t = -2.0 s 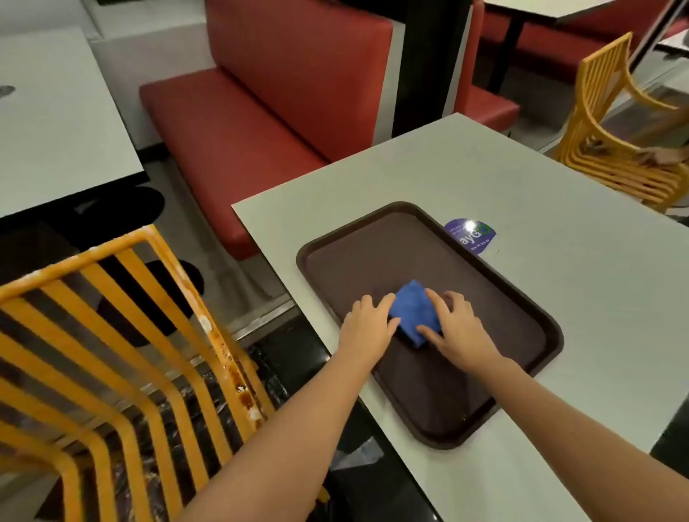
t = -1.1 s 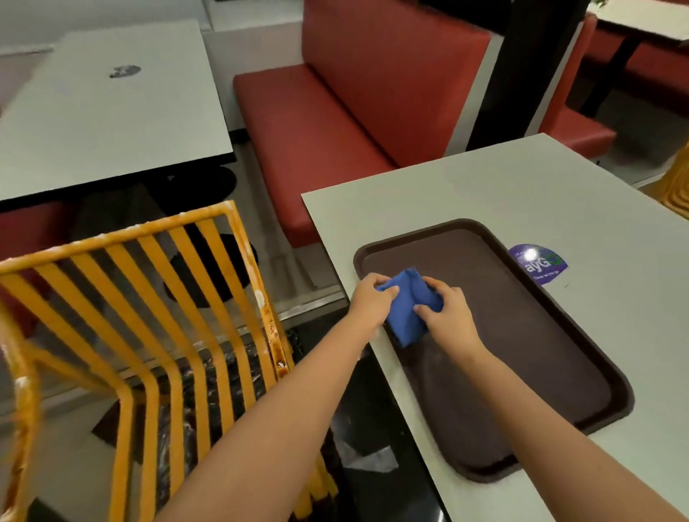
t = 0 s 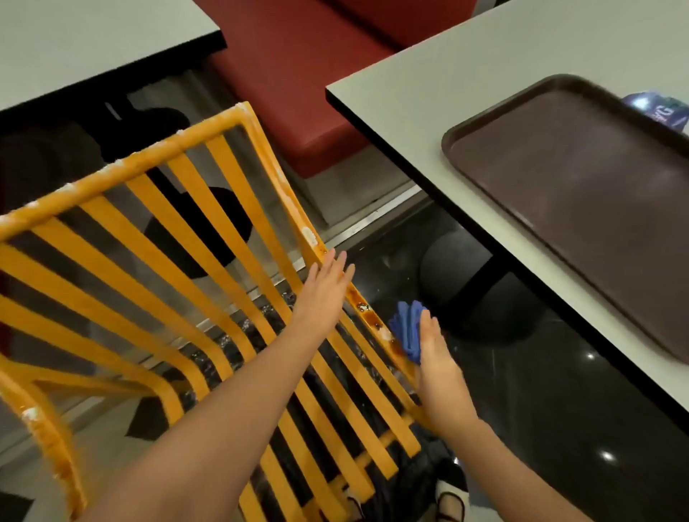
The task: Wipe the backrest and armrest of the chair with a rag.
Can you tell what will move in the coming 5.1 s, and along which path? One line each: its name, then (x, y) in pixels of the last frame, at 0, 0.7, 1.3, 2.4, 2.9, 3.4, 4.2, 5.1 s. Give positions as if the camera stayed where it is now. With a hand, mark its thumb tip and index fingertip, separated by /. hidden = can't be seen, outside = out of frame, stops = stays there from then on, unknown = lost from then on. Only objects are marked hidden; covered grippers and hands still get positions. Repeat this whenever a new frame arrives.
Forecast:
blue rag: (408, 328) (385, 335) (395, 348) (378, 324) (373, 312) (375, 321) (367, 314) (354, 291)
left hand: (329, 293)/(350, 254) (330, 301)/(342, 264) (319, 295)/(329, 260) (320, 294)/(331, 259) (317, 296)/(331, 260) (317, 295)/(331, 261) (315, 294)/(331, 260) (316, 276)/(319, 254)
right hand: (403, 355)/(419, 307) (385, 380)/(377, 322) (399, 389)/(389, 330) (387, 357)/(370, 305) (376, 339)/(364, 291) (372, 358)/(364, 309) (373, 344)/(358, 295) (353, 310)/(346, 267)

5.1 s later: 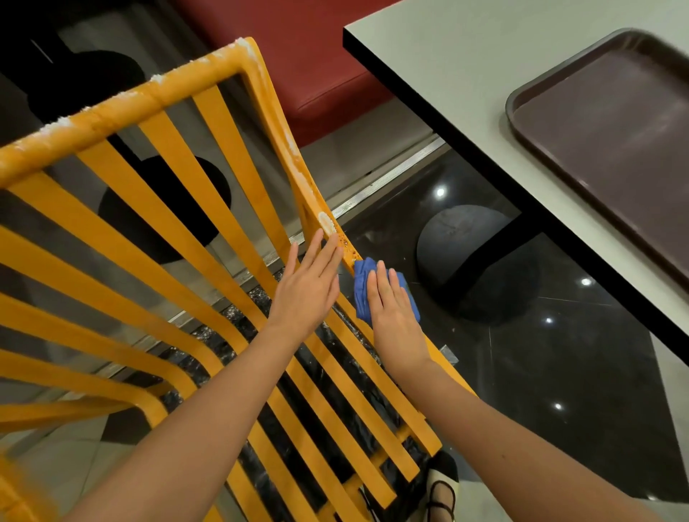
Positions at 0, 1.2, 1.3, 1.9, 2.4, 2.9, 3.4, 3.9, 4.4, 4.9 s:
blue rag: (383, 291) (380, 289) (379, 286) (374, 280) (371, 275) (369, 276) (365, 273) (359, 260) (360, 261) (353, 250)
left hand: (338, 273)/(338, 245) (314, 235)/(311, 202) (315, 234)/(311, 203) (315, 236)/(311, 204) (313, 236)/(311, 202) (315, 238)/(312, 204) (314, 236)/(310, 206) (307, 239)/(309, 210) (302, 238)/(308, 209) (346, 252)/(346, 227)
right hand: (382, 312)/(375, 262) (381, 310)/(369, 264) (378, 307)/(367, 258) (368, 309)/(362, 256) (368, 294)/(361, 245) (367, 297)/(357, 248) (363, 295)/(353, 248) (350, 282)/(353, 230) (353, 284)/(363, 234) (356, 291)/(378, 242)

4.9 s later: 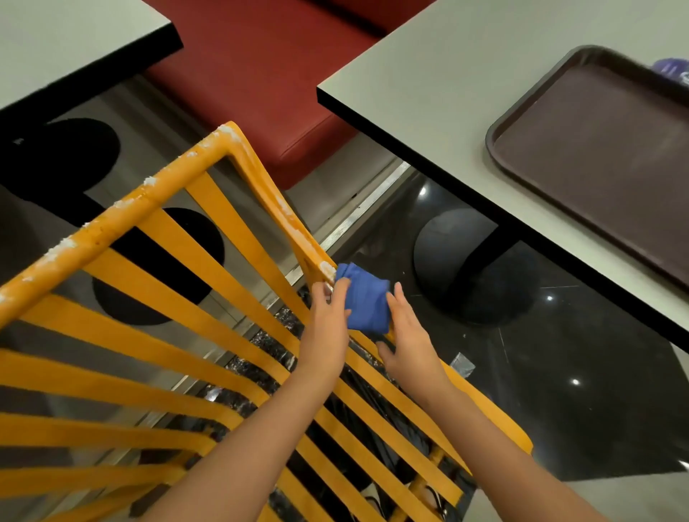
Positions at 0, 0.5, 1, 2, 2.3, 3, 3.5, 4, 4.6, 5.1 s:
blue rag: (363, 298) (363, 296) (342, 273) (319, 263) (332, 270) (333, 268) (327, 266) (325, 265) (317, 260) (311, 253)
left hand: (356, 302)/(352, 276) (367, 328)/(383, 285) (309, 295)/(351, 270) (285, 285)/(334, 260) (303, 306)/(344, 271) (296, 300)/(339, 270) (294, 301)/(333, 270) (291, 295)/(335, 264) (299, 283)/(338, 251) (297, 273)/(336, 240)
right hand: (373, 338)/(385, 285) (406, 359)/(397, 309) (411, 360)/(398, 308) (396, 354)/(382, 300) (382, 347)/(373, 301) (371, 336)/(374, 302) (368, 337)/(374, 299) (364, 338)/(373, 300) stops

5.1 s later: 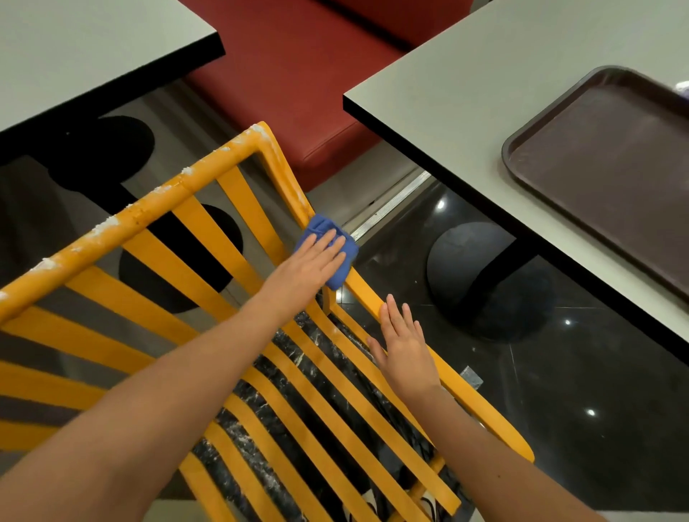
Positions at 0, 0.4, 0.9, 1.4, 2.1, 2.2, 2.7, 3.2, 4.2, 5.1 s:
blue rag: (327, 250) (314, 227) (311, 219) (317, 225) (309, 210) (307, 214) (303, 205) (316, 225) (304, 210) (285, 163)
left hand: (312, 267)/(352, 239) (298, 245)/(336, 218) (291, 233)/(330, 208) (295, 238)/(334, 214) (277, 227)/(316, 205) (281, 237)/(316, 212) (266, 226)/(304, 204) (284, 242)/(324, 218) (277, 240)/(312, 208) (266, 180)/(288, 166)
right hand: (368, 333)/(382, 297) (362, 330)/(382, 293) (363, 326)/(378, 289) (358, 319)/(368, 281) (356, 318)/(368, 280) (356, 318)/(369, 280) (355, 318)/(368, 281) (355, 319)/(369, 280) (339, 305)/(352, 266) (329, 299)/(337, 256)

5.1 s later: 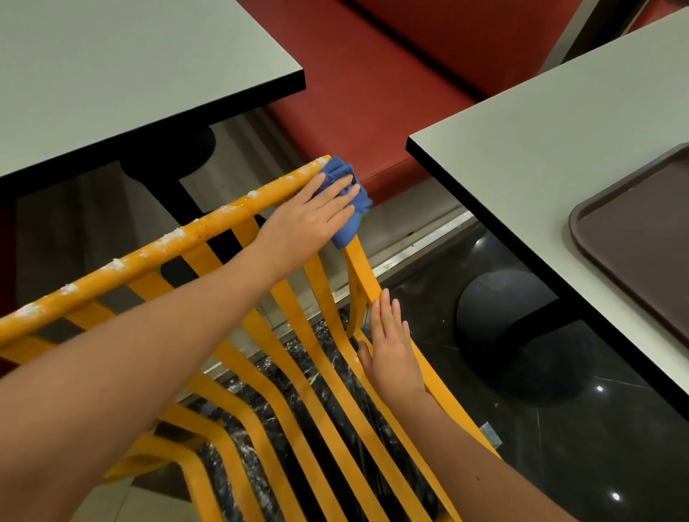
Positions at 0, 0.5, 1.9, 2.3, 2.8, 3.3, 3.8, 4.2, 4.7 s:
blue rag: (344, 198) (344, 200) (324, 188) (319, 167) (318, 168) (315, 169) (313, 168) (309, 167) (285, 179)
left hand: (324, 213)/(346, 200) (322, 213)/(348, 200) (267, 214)/(262, 190) (267, 213)/(263, 187) (240, 242)/(228, 207) (241, 246)/(229, 205) (241, 249)/(228, 206) (221, 249)/(208, 208) (185, 262)/(164, 220)
right hand: (361, 334)/(377, 293) (361, 326)/(377, 287) (287, 196)/(343, 181) (315, 188)/(333, 145) (316, 194)/(308, 143) (320, 184)/(304, 134) (318, 193)/(299, 140) (322, 185)/(300, 137) (295, 193)/(272, 148)

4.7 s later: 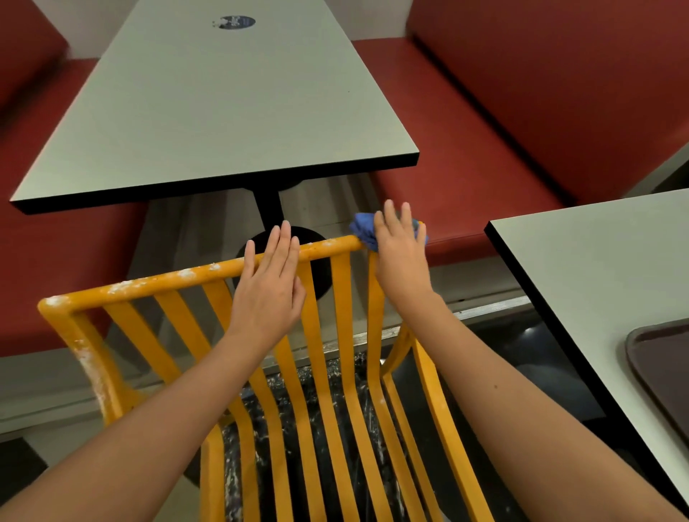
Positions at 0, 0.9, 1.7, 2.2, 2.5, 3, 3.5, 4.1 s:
blue rag: (383, 230) (385, 228) (378, 229) (377, 227) (357, 233) (384, 228) (392, 224) (349, 236)
left hand: (299, 273)/(292, 237) (273, 286)/(271, 246) (277, 288)/(271, 249) (276, 286)/(272, 248) (276, 288)/(272, 248) stops
right hand: (388, 243)/(381, 206) (390, 245)/(388, 206) (386, 249)/(378, 210) (384, 249)/(379, 212) (368, 251)/(359, 216) (392, 254)/(385, 218) (394, 245)/(392, 209) (347, 246)/(341, 220)

